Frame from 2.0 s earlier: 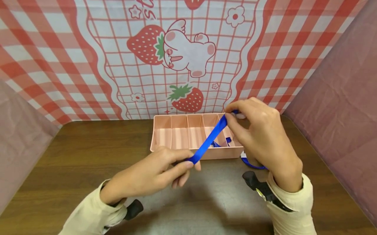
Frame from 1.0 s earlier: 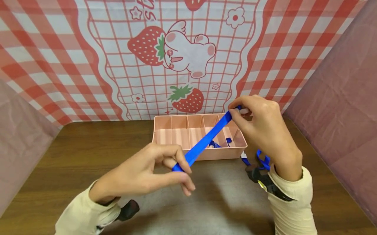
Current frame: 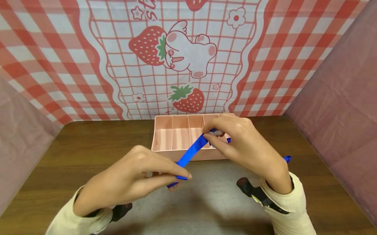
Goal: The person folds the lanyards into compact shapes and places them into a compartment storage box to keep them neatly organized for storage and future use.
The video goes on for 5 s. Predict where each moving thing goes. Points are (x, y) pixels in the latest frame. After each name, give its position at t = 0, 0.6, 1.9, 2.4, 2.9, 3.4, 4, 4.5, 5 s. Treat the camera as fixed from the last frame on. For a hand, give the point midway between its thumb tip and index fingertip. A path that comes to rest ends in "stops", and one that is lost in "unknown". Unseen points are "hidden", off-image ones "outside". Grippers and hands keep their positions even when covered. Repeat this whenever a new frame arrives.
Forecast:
blue lanyard with white clip: (191, 154) (187, 156) (188, 155) (192, 151) (199, 143) (198, 145) (198, 147) (201, 159) (194, 161)
left hand: (187, 180) (186, 160) (194, 149) (197, 154) (189, 151) (185, 151) (188, 154) (198, 183) (198, 169)
right hand: (208, 135) (196, 151) (194, 150) (208, 141) (220, 134) (223, 137) (218, 139) (212, 147) (195, 155)

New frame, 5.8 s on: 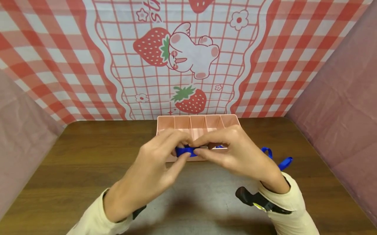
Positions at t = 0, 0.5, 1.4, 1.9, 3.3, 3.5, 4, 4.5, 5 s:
blue lanyard with white clip: (187, 151) (193, 152) (195, 150) (191, 147) (179, 136) (177, 140) (187, 141) stops
left hand: (195, 148) (194, 154) (202, 150) (196, 147) (174, 154) (173, 154) (175, 153) (178, 154) (178, 155)
right hand: (197, 151) (199, 151) (199, 139) (201, 145) (185, 135) (184, 140) (199, 141) (250, 134) (255, 148)

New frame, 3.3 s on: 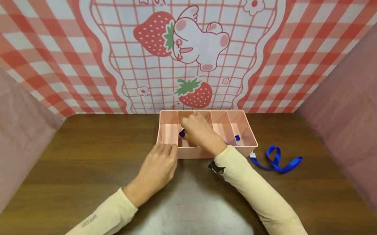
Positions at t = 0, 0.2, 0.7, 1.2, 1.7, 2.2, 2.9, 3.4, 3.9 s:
blue lanyard with white clip: (183, 134) (181, 139) (198, 144) stops
blue lanyard with white clip: (276, 163) (276, 163) (276, 163) (276, 163) (276, 163) (275, 163) (277, 150) (288, 162) (274, 165)
left hand: (177, 153) (177, 153) (178, 152) (182, 153) (182, 154) (179, 152) (182, 155) (187, 141) (218, 135)
right hand: (189, 132) (188, 138) (205, 140) (261, 134) (265, 148) (260, 153) (271, 117) (266, 126) (250, 140)

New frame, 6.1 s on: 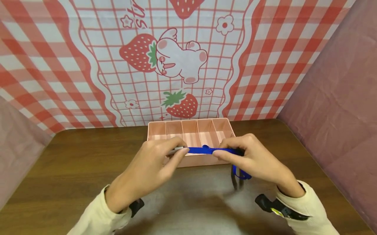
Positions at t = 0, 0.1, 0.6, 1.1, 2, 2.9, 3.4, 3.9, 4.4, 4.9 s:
blue lanyard with white clip: (225, 154) (226, 151) (237, 136) (215, 125) (209, 123) (203, 144) (209, 142) (216, 149) (215, 169) (203, 191)
left hand: (191, 151) (189, 149) (182, 146) (159, 133) (151, 127) (142, 168) (168, 153) (176, 151) (186, 156) (208, 169)
right hand: (222, 156) (227, 152) (265, 135) (279, 124) (280, 118) (267, 113) (265, 114) (270, 108) (256, 118) (223, 146)

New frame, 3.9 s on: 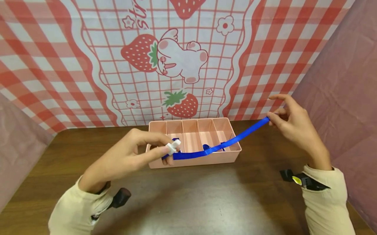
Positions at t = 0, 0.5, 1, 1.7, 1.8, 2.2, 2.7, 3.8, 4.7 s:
blue lanyard with white clip: (217, 148) (215, 168) (204, 189) (196, 192) (197, 189) (192, 189) (205, 182) (200, 173) (200, 176)
left hand: (177, 150) (187, 155) (208, 167) (214, 176) (215, 175) (214, 169) (221, 168) (219, 175) (218, 173)
right hand: (270, 108) (256, 117) (223, 145) (214, 157) (214, 158) (213, 161) (214, 161) (213, 159) (219, 159)

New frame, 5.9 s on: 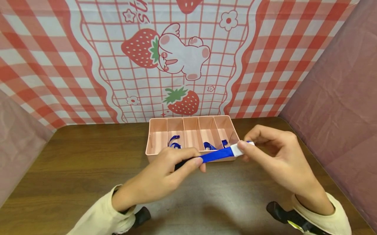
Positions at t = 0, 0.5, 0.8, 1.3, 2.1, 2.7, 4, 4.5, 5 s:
blue lanyard with white clip: (214, 155) (211, 157) (212, 156) (213, 147) (213, 141) (212, 156) (203, 171) (205, 167) (203, 167)
left hand: (206, 165) (196, 168) (191, 168) (189, 163) (191, 162) (194, 191) (212, 170) (210, 163) (208, 160)
right hand: (244, 147) (247, 147) (252, 145) (257, 134) (255, 122) (245, 131) (214, 162) (211, 160) (211, 162)

